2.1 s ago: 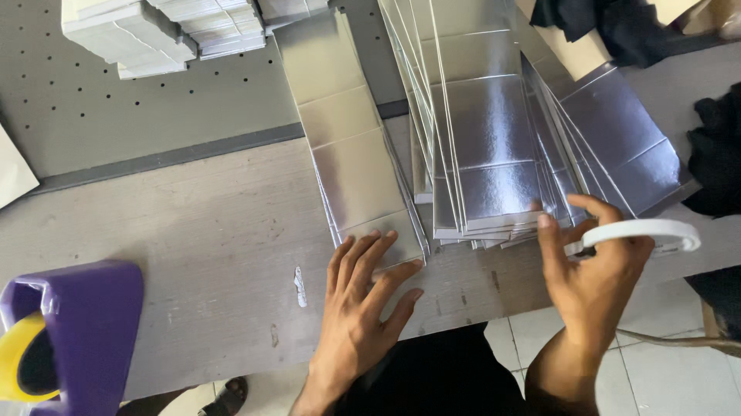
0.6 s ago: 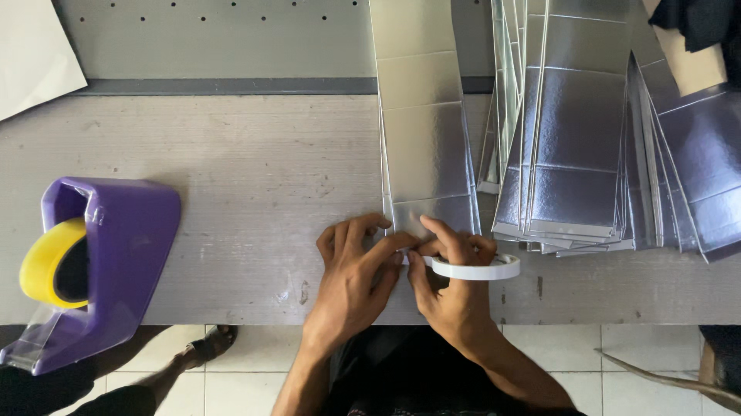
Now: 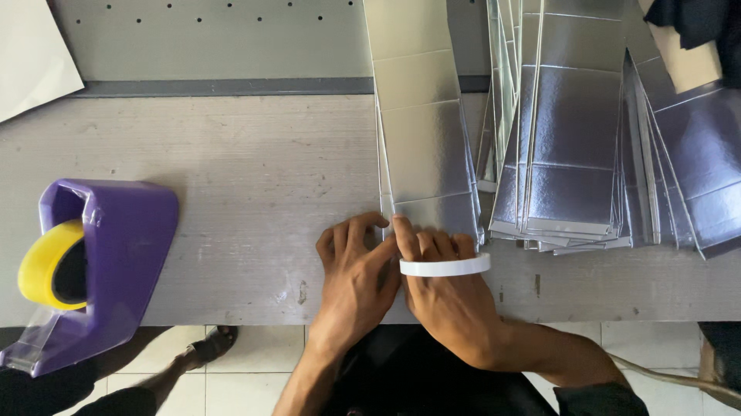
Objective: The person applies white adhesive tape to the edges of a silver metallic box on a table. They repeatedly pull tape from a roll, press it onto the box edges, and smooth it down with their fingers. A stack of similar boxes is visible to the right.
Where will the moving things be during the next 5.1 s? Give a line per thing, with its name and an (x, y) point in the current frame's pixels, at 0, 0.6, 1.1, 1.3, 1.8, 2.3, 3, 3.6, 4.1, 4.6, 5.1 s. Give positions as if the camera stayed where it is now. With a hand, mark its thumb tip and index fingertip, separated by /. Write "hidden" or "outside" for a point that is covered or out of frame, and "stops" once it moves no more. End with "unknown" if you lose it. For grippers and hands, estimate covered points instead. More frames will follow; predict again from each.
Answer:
white tape roll: (446, 265) (567, 265) (560, 274) (558, 272) (556, 271) (543, 266) (549, 268) (646, 338) (592, 287) (570, 267) (700, 247)
flat silver box blank: (419, 109) (421, 108) (423, 109) (422, 110) (423, 110) (424, 108) (416, 109) (419, 110) (421, 111) (444, 128) (564, 91)
left hand: (393, 266)/(405, 238) (403, 255)/(421, 243) (407, 255)/(424, 242) (407, 255)/(425, 242) (438, 250)/(422, 239) (407, 251)/(413, 228) (477, 247)/(474, 195) (482, 250)/(477, 198) (469, 265)/(474, 233) (510, 304)/(517, 274) (440, 269)/(437, 234)
right hand: (412, 260)/(396, 218) (506, 252)/(526, 221) (478, 248)/(507, 226) (477, 246)/(505, 224) (474, 244)/(503, 222) (476, 249)/(488, 225) (492, 247)/(495, 222) (567, 326)/(582, 335) (522, 285)/(520, 277) (522, 278)/(508, 280) (630, 229)/(626, 234)

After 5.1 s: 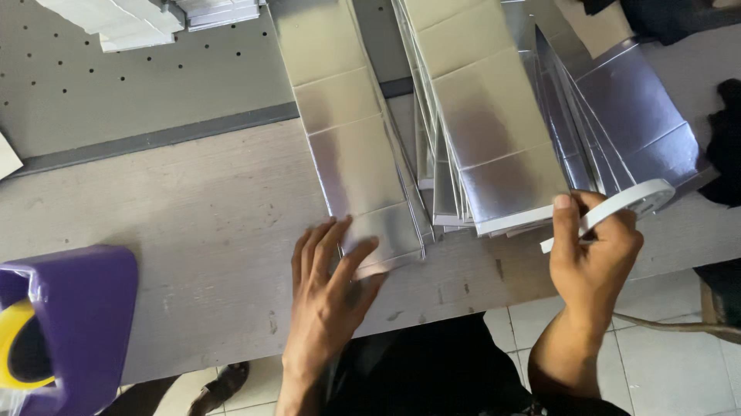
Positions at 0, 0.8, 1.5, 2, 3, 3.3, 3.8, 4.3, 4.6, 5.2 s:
white tape roll: (625, 206) (456, 254) (500, 277) (482, 289) (420, 263) (420, 263) (417, 264) (456, 268) (497, 265) (493, 271)
left hand: (388, 276)/(375, 243) (377, 277)/(329, 230) (382, 283)/(332, 235) (403, 302)/(398, 300) (324, 279)/(340, 260) (329, 279)/(340, 259) (340, 278)/(350, 264) (337, 280)/(354, 261) stops
right hand: (560, 200)/(561, 206) (393, 284)/(415, 240) (444, 316)/(438, 271) (409, 306)/(418, 257) (363, 262)/(361, 225) (363, 260)/(359, 224) (362, 265)/(358, 225) (407, 274)/(424, 221) (438, 249)/(458, 215) (404, 253)/(441, 224)

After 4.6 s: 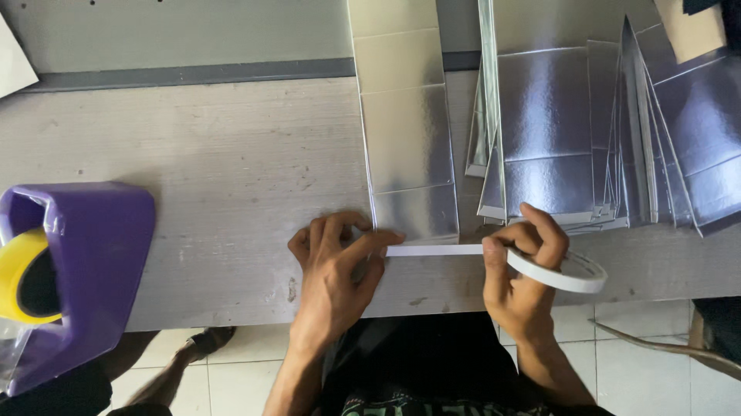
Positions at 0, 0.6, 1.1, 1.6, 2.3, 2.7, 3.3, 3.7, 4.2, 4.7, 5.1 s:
white tape roll: (557, 269) (545, 274) (541, 273) (545, 269) (573, 347) (590, 309) (602, 289) (707, 270) (548, 300) (513, 303) (488, 270)
flat silver box blank: (403, 94) (403, 95) (404, 95) (406, 93) (409, 93) (408, 93) (449, 103) (567, 64) (558, 68) stops
left hand: (377, 255)/(399, 241) (378, 254)/(400, 241) (410, 247)/(394, 228) (387, 248)/(400, 216) (460, 235)/(462, 182) (449, 256)/(467, 206) (497, 318)/(497, 286) (421, 265)/(420, 237) (465, 305)/(460, 290) (391, 282)/(399, 280) (348, 255)/(382, 235)
right hand: (491, 242)/(521, 210) (446, 240)/(497, 216) (446, 236)/(484, 217) (473, 242)/(484, 219) (496, 305)/(486, 314) (526, 290)/(531, 286) (533, 274)/(526, 283) (628, 212)/(631, 223) (488, 312)/(470, 262) (437, 289)/(437, 250) (415, 257)/(424, 213)

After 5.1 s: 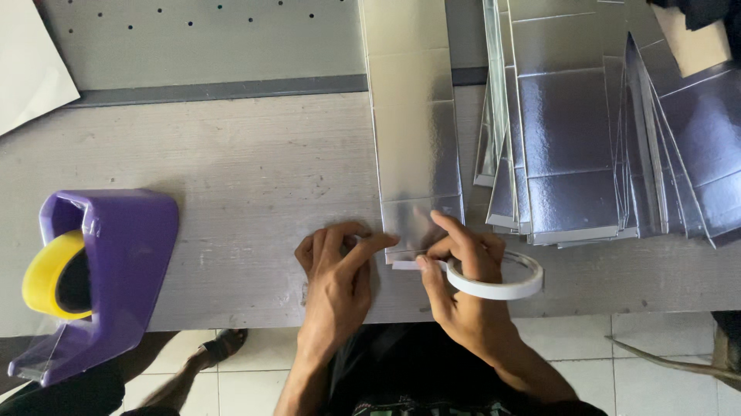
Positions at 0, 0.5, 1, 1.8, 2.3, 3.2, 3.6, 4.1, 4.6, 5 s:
white tape roll: (494, 274) (476, 270) (476, 271) (475, 271) (473, 277) (553, 282) (547, 278) stops
left hand: (360, 259)/(392, 240) (367, 258)/(399, 246) (371, 260)/(401, 245) (386, 260)/(401, 246) (386, 267)/(413, 251) (387, 265)/(414, 250) (388, 266)/(415, 248) (389, 266)/(415, 249) (399, 264)/(416, 245) (398, 255)/(412, 246)
right hand: (424, 261)/(433, 219) (417, 252)/(417, 222) (418, 251)/(421, 219) (419, 252)/(421, 220) (409, 265)/(416, 236) (469, 255)/(508, 241) (465, 251)/(497, 233) (464, 250)/(495, 231) (462, 250)/(493, 230) (461, 251)/(488, 232)

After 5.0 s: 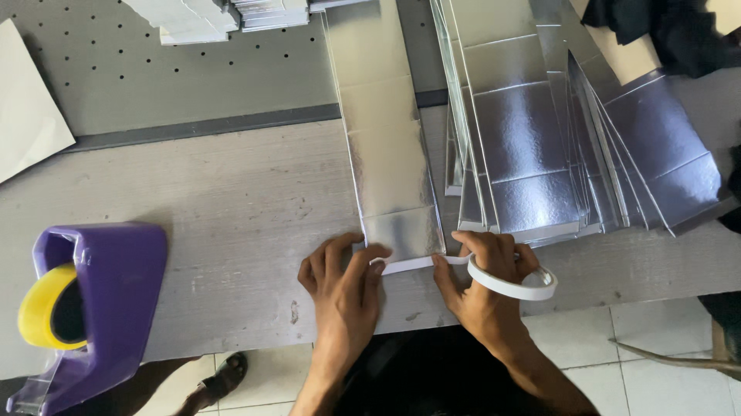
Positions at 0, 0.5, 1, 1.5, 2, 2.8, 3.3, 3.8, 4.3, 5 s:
white tape roll: (512, 275) (505, 278) (498, 277) (500, 281) (525, 331) (500, 283) (570, 274) (653, 251) (675, 269) (499, 309)
flat silver box blank: (383, 128) (380, 129) (378, 131) (378, 132) (378, 131) (397, 156) (454, 145) (519, 97) stops
left hand: (375, 265)/(388, 255) (367, 263)/(377, 243) (417, 256)/(424, 211) (423, 255)/(422, 210) (431, 260)/(424, 213) (456, 303)/(458, 291) (439, 299)/(415, 263) (402, 276)/(383, 242) (403, 283)/(389, 245) (429, 316)/(421, 320)
right hand: (436, 257)/(457, 237) (441, 262)/(446, 244) (444, 258)/(438, 238) (445, 262)/(436, 248) (466, 330)/(461, 332) (479, 318)/(444, 295) (525, 286)/(513, 289) (583, 233)/(589, 237) (589, 231)/(611, 227) (429, 327)/(433, 288)

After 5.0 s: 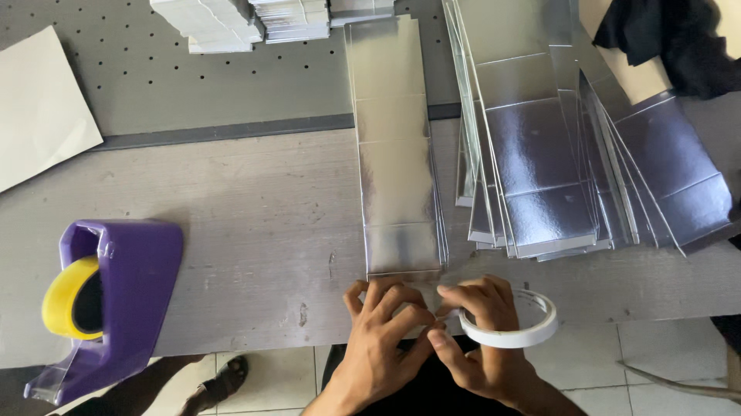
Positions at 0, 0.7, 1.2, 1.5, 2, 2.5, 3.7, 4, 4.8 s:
white tape roll: (507, 318) (523, 302) (497, 280) (494, 275) (486, 275) (486, 282) (472, 268) (496, 281) (505, 293)
left hand: (437, 322)/(429, 326) (379, 304)/(374, 271) (402, 300)/(365, 242) (426, 305)/(377, 243) (411, 297)/(374, 242) (394, 293)/(359, 242) (389, 276)/(387, 229) (404, 287)/(383, 236) (378, 295)/(368, 251)
right hand: (437, 333)/(442, 294) (463, 304)/(466, 269) (459, 292)/(467, 250) (462, 288)/(463, 248) (449, 286)/(455, 248) (453, 289)/(449, 259) (425, 277)/(424, 253) (451, 290)/(448, 267) (451, 297)/(456, 276)

